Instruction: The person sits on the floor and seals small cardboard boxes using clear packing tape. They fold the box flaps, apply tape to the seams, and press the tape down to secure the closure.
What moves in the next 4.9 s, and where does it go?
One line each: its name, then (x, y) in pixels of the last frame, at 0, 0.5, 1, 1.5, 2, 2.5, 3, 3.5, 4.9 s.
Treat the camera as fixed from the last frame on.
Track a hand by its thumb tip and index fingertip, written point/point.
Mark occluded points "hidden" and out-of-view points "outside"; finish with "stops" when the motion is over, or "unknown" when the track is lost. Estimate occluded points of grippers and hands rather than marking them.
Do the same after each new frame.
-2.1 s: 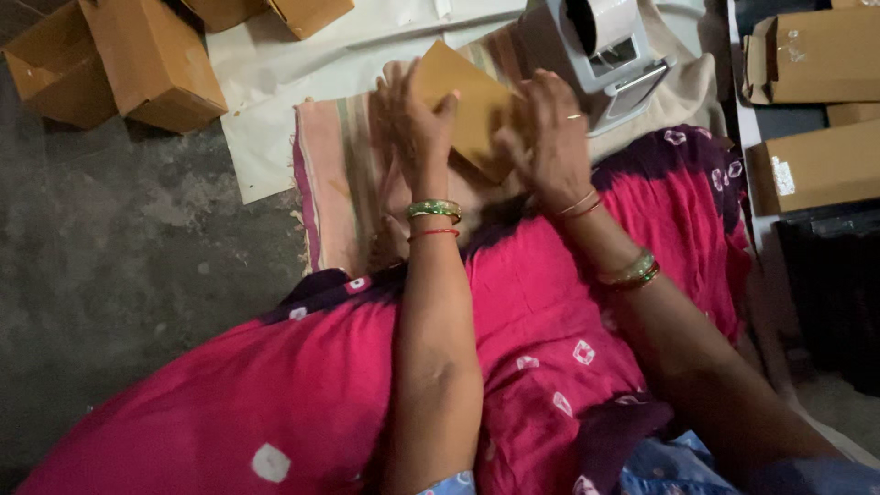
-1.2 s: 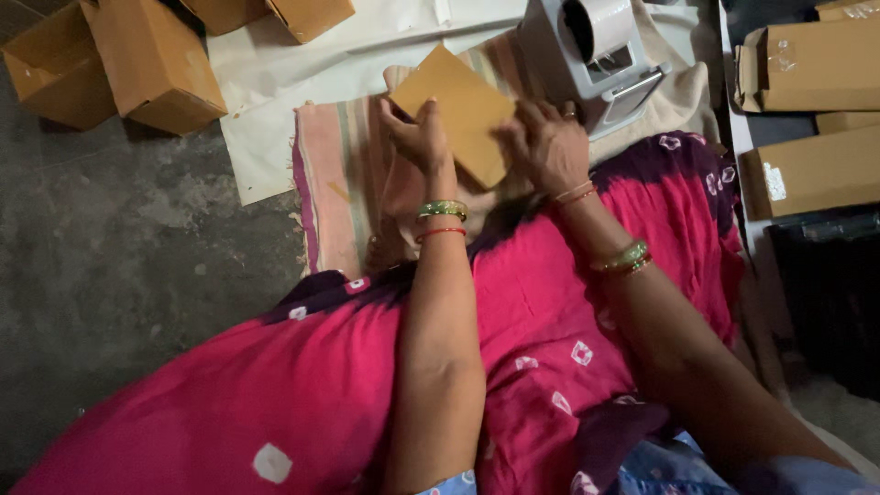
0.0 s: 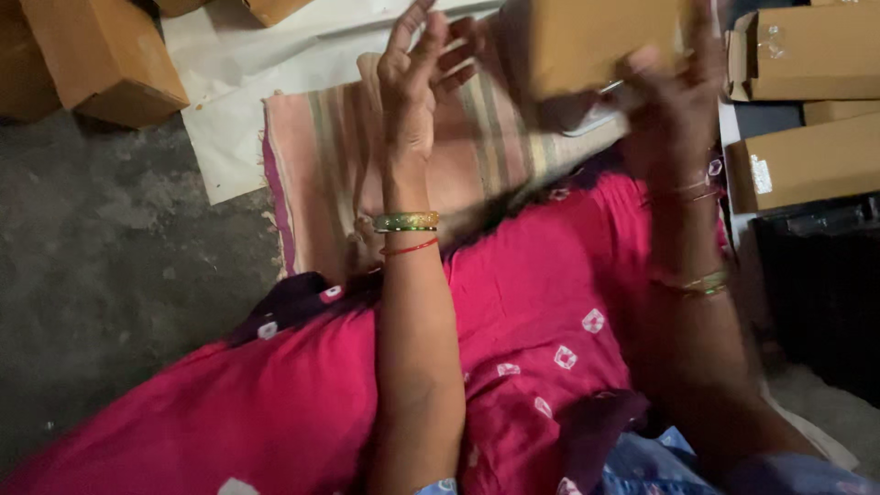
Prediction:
brown cardboard carton with tape patches: (814, 54) (814, 54) (798, 39) (647, 30) (403, 15) (400, 57) (406, 19) (400, 33) (380, 56)
left hand: (435, 42)/(434, 12) (438, 51)/(433, 35) (441, 57)/(435, 44) (444, 47)/(434, 33) (371, 32)/(379, 47) (439, 149)/(460, 121) (374, 91)/(366, 96) (390, 127)/(383, 114) (399, 89)/(389, 82)
right hand: (630, 86)/(686, 13) (787, 34)/(813, 28) (785, 64)/(766, 83) outside/(737, 18) (483, 14)/(472, 23) (461, 74)/(453, 55) (445, 43)/(443, 3) (441, 72)/(450, 12) (412, 140)/(415, 69)

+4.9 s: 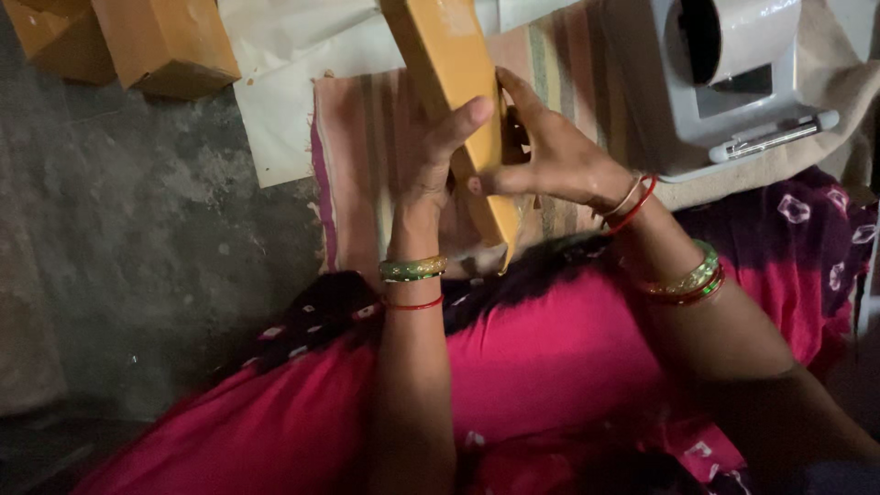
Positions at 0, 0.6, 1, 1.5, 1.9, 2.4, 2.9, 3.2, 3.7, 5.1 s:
brown cardboard carton with tape patches: (454, 89) (483, 103) (512, 114) (514, 139) (516, 138) (519, 139) (510, 138) (532, 131) (495, 145) (519, 137)
left hand: (476, 120)/(470, 78) (512, 133)/(516, 111) (545, 166)/(495, 114) (558, 203)/(547, 133) (558, 197)/(550, 151) (555, 192)/(525, 118) (453, 165)/(482, 156) (481, 116)/(479, 124) (465, 83)/(426, 24) (504, 98)/(442, 53)
right hand: (480, 188)/(507, 66) (496, 163)/(519, 87) (532, 126)/outside (510, 132)/(566, 11) (511, 90)/outside (513, 99)/outside (631, 34)/(551, 9) (610, 36)/(581, 40) (538, 88)/(536, 25) (596, 67)/(557, 12)

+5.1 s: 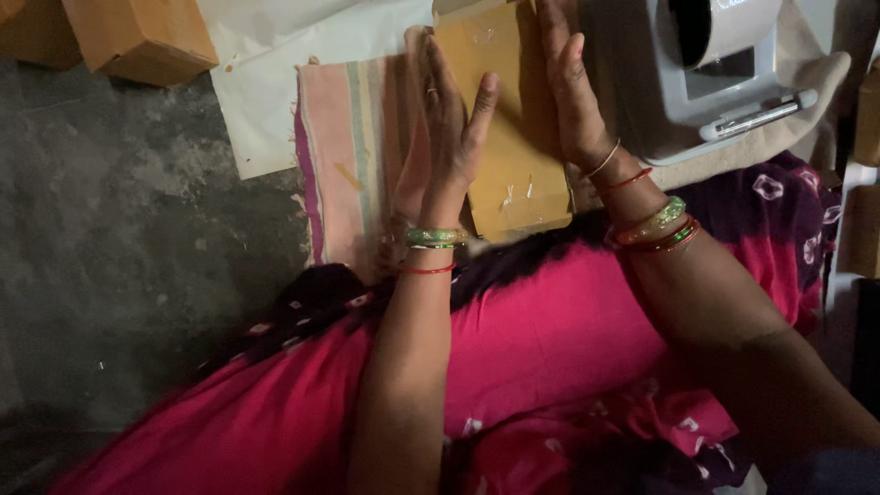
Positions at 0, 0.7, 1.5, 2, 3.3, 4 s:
brown cardboard carton with tape patches: (506, 117) (505, 118) (493, 106) (489, 105) (509, 116) (517, 119)
left hand: (493, 77)/(427, 36) (473, 70)/(426, 32) (500, 123)/(429, 121) (554, 116)/(425, 91) (554, 156)/(522, 123) (549, 180)/(520, 102)
right hand: (581, 43)/outside (581, 46)/(538, 1) (574, 39)/(535, 14) (620, 21)/(529, 8) (513, 57)/(548, 2) (520, 60)/outside

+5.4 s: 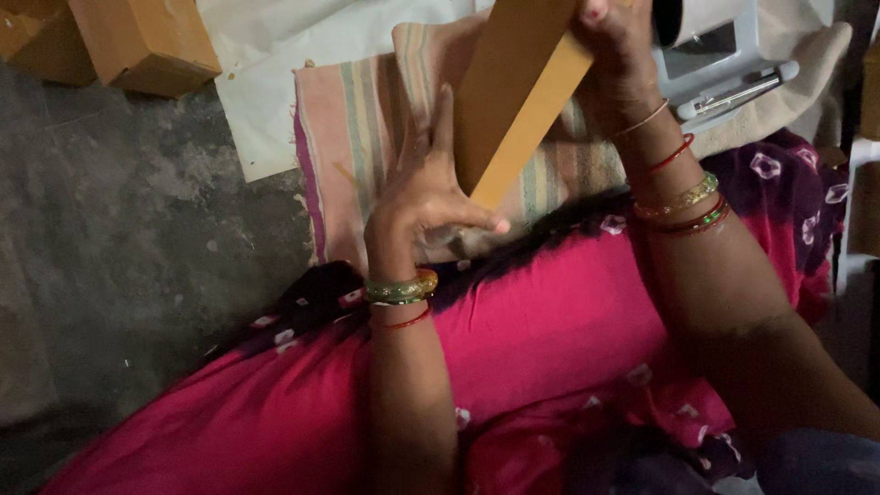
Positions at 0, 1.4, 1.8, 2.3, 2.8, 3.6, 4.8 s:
brown cardboard carton with tape patches: (525, 89) (529, 87) (528, 77) (488, 68) (485, 89) (490, 96) (482, 121)
left hand: (498, 230)/(437, 87) (550, 179)/(441, 22) (550, 168)/(438, 22) (515, 82)/(412, 12) (383, 47)/outside (371, 49)/outside (363, 1)/(393, 4)
right hand: (594, 11)/outside (571, 60)/(550, 30) (617, 12)/outside (541, 2)/outside (549, 30)/outside (534, 53)/outside (569, 4)/outside

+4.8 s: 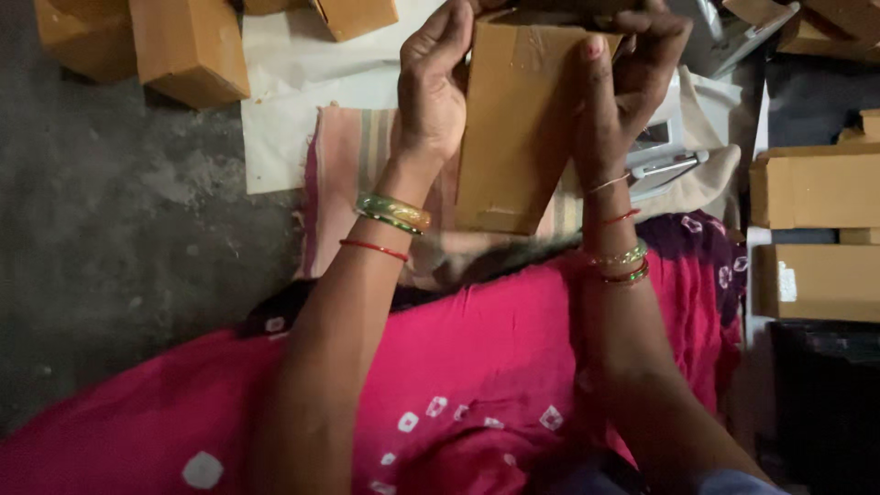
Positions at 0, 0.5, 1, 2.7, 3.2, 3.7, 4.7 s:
brown cardboard carton with tape patches: (523, 117) (523, 141) (520, 150) hidden (537, 189) (531, 183) hidden
left hand: (468, 18)/(484, 26) (483, 57)/(498, 25) (486, 68)/(492, 60) unknown
right hand: (589, 49)/(621, 35) (570, 85)/(605, 38) (564, 94)/(584, 73) unknown

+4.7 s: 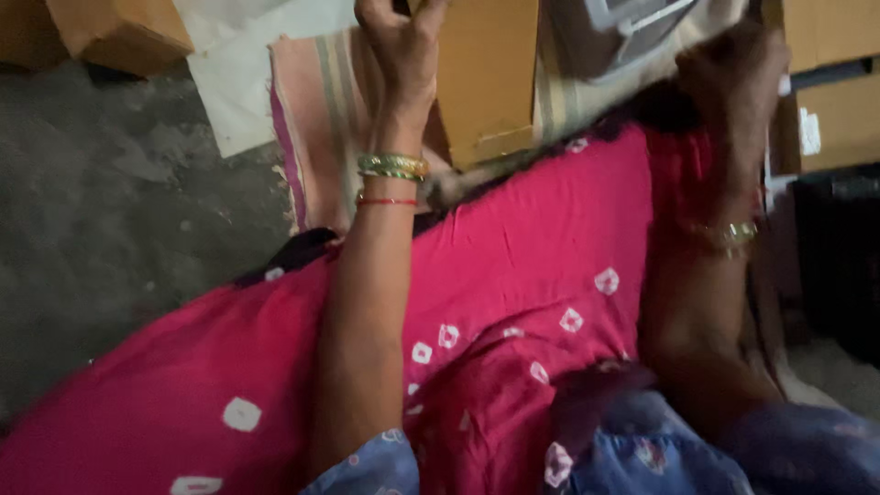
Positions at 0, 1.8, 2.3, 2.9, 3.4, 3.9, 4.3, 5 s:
brown cardboard carton with tape patches: hidden (515, 18) (509, 36) (507, 42) (506, 48) (470, 30) (471, 11) (477, 9)

